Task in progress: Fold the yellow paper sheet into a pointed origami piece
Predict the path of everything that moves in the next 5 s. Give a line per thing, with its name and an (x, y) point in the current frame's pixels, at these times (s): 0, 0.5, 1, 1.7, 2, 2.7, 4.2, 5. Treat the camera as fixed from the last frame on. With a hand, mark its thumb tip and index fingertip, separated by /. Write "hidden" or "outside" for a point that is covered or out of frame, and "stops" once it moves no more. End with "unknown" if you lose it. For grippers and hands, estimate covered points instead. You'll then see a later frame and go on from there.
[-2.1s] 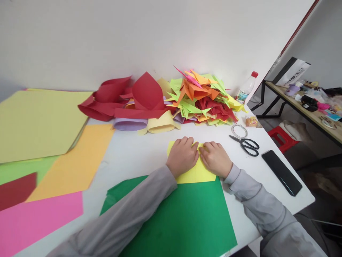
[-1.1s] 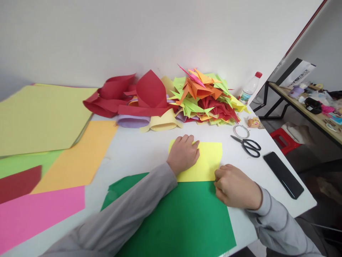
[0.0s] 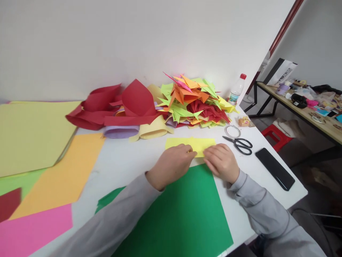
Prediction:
folded yellow paper sheet: (191, 148) (196, 146) (191, 160) (190, 158) (189, 160) (189, 160) (191, 170) (191, 170)
left hand: (189, 156)/(192, 160) (189, 139)/(188, 141) (177, 161)/(179, 164) (176, 162)/(180, 162) (175, 162)/(179, 162) (174, 162)/(179, 159) (175, 164)/(177, 157) (174, 159)/(176, 161)
right hand: (205, 160)/(201, 156) (212, 146)/(211, 149) (210, 149)/(207, 152) (205, 158)/(202, 152) (205, 155)/(201, 154) (205, 154)/(202, 152) (208, 152)/(205, 152) (205, 153)/(204, 154)

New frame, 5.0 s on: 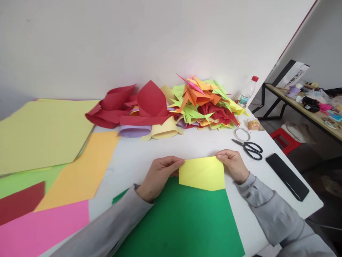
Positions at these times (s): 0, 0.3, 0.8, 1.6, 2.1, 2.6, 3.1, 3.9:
folded yellow paper sheet: (203, 173) (202, 172) (202, 171) (203, 171) (211, 165) (206, 159) (203, 161) (201, 160)
left hand: (186, 161)/(187, 163) (187, 161)/(187, 163) (185, 160)/(185, 163) (187, 160)/(187, 161) (190, 171)/(194, 158) (186, 162)/(180, 179) (184, 161)/(182, 171) (184, 159)/(181, 167)
right hand: (216, 156)/(215, 157) (215, 158)/(213, 155) (216, 157)/(214, 156) (217, 157)/(213, 155) (218, 154)/(219, 153) (225, 148)/(214, 152) (213, 165)/(209, 160) (211, 168)/(211, 163)

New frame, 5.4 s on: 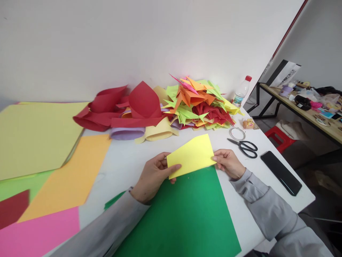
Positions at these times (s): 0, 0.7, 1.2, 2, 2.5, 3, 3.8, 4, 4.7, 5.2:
folded yellow paper sheet: (192, 157) (195, 160) (196, 157) (190, 157) (197, 155) (200, 152) (194, 160) (192, 164) (191, 173) (193, 190)
left hand: (184, 169)/(178, 159) (179, 158)/(177, 167) (185, 167)/(181, 170) (201, 173)/(198, 173) (191, 164)/(190, 174) (176, 154)/(175, 161) (176, 155)/(175, 158) (184, 162)/(181, 166) (180, 157)/(179, 168) (191, 171)/(177, 183)
right hand: (211, 158)/(211, 158) (208, 165)/(210, 165) (209, 162)/(212, 163) (200, 170)/(202, 168) (198, 172)/(201, 171) (201, 170)/(203, 170) (201, 170)/(205, 173) (201, 172)/(204, 174) (205, 167)/(203, 170) (202, 175)/(201, 176)

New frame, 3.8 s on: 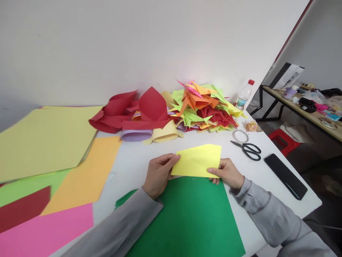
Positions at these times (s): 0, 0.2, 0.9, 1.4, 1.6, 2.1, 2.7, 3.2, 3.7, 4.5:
folded yellow paper sheet: (198, 161) (197, 165) (196, 174) (198, 191) (199, 198) (196, 201) (198, 191) (202, 190) (202, 188) (204, 159)
left hand: (182, 156)/(180, 159) (190, 163)/(186, 167) (185, 158)/(184, 169) (196, 171)/(183, 183) (199, 176)/(185, 188) (198, 176)/(193, 187) (203, 176)/(201, 160) (217, 178)/(202, 159) (200, 162)/(188, 151) (182, 156)/(182, 158)
right hand: (206, 171)/(209, 174) (206, 173)/(208, 176) (209, 168)/(207, 171) (206, 176)/(206, 177) (201, 178)/(201, 184) (194, 182)/(197, 185) (204, 171)/(203, 174) (210, 171)/(199, 160) (219, 168)/(216, 166) (228, 168)/(221, 167)

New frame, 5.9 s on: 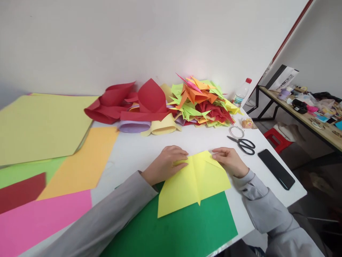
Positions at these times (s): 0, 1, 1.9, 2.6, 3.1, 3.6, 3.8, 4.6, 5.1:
left hand: (187, 162)/(188, 162) (196, 170)/(200, 168) (196, 169)/(196, 162) (196, 170)/(198, 161) (197, 176)/(198, 162) (197, 175)/(198, 162) (197, 176)/(198, 161) (197, 176)/(198, 162) (197, 175)/(196, 164)
right hand: (212, 156)/(211, 152) (208, 161)/(210, 160) (202, 176)/(195, 168) (207, 175)/(199, 167) (207, 176)/(199, 168) (205, 176)/(198, 169) stops

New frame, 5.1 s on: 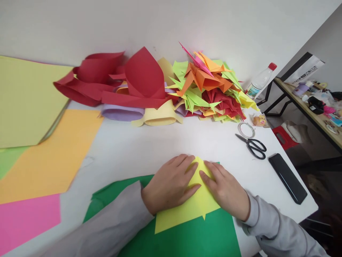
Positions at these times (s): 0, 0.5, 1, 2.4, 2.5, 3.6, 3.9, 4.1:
folded yellow paper sheet: (196, 195) (196, 195) (196, 195) (194, 190) (191, 184) (186, 180) stops
left hand: (199, 181)/(198, 167) (191, 187)/(199, 179) (191, 197)/(201, 181) (190, 175)/(198, 173) (188, 171)/(196, 168) (185, 167)/(192, 165) stops
right hand: (207, 182)/(200, 172) (208, 181)/(200, 171) (211, 181)/(198, 172) (212, 182)/(207, 175) (211, 178)/(205, 170) (221, 172)/(217, 170) (224, 171)/(222, 176) (215, 167)/(206, 159)

